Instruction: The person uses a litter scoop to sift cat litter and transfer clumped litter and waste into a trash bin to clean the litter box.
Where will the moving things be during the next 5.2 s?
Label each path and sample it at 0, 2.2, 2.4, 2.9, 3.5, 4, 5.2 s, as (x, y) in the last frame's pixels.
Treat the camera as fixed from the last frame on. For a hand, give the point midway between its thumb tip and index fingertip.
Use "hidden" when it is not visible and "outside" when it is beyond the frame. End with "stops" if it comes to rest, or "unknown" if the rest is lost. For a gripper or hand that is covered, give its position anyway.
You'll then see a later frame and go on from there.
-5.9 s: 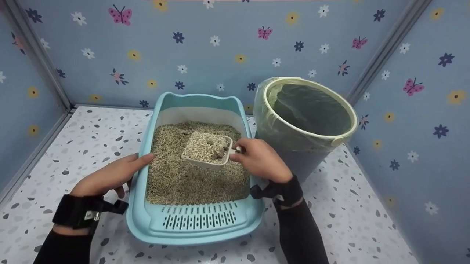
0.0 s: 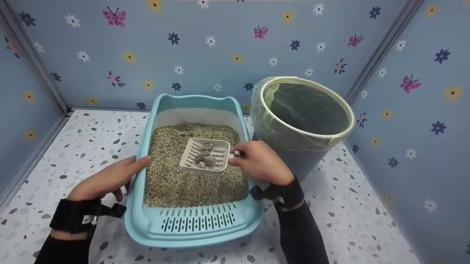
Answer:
beige slotted litter scoop: (208, 156) hidden (210, 162) (207, 160) (212, 143) (228, 122) (299, 97)
gray litter clumps: (206, 158) hidden (209, 163) (205, 160) (212, 143) (228, 123) (299, 98)

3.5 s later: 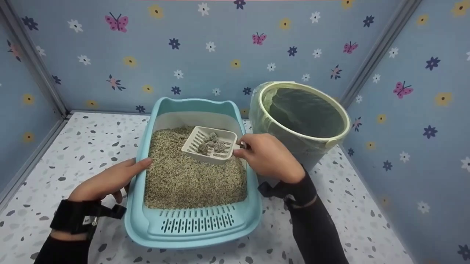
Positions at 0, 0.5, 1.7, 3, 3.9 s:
beige slotted litter scoop: (211, 145) (228, 125) (297, 101) (303, 103) (302, 98)
gray litter clumps: (211, 145) (227, 125) (297, 102) (297, 113) hidden
right hand: (232, 149) (250, 131) (313, 111) (322, 111) (324, 105)

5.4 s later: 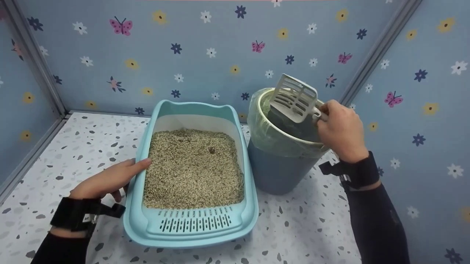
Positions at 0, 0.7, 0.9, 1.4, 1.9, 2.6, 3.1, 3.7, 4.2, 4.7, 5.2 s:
beige slotted litter scoop: (295, 100) (254, 102) (229, 119) (202, 150) (202, 156) (202, 164) stops
right hand: (316, 113) (271, 119) (247, 132) (217, 156) unknown

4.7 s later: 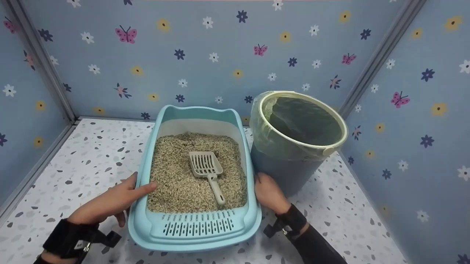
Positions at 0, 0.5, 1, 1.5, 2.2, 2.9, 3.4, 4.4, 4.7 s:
left hand: (148, 174) (142, 170) (135, 177) (132, 176) (127, 191) (122, 203) (124, 211) (103, 204) (108, 211)
right hand: (248, 173) (245, 179) (241, 169) (240, 172) (241, 164) (240, 156) (240, 156) (243, 157) (245, 151)

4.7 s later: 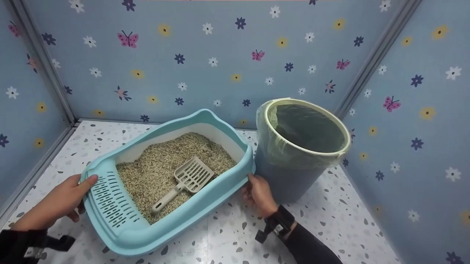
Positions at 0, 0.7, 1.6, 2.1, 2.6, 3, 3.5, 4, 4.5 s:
left hand: (94, 174) (94, 164) (93, 164) (91, 171) (81, 174) (78, 177) (83, 187) (77, 177) (96, 194)
right hand: (241, 174) (243, 182) (245, 184) (246, 180) (243, 175) (242, 177) (240, 168) (242, 175) (241, 168)

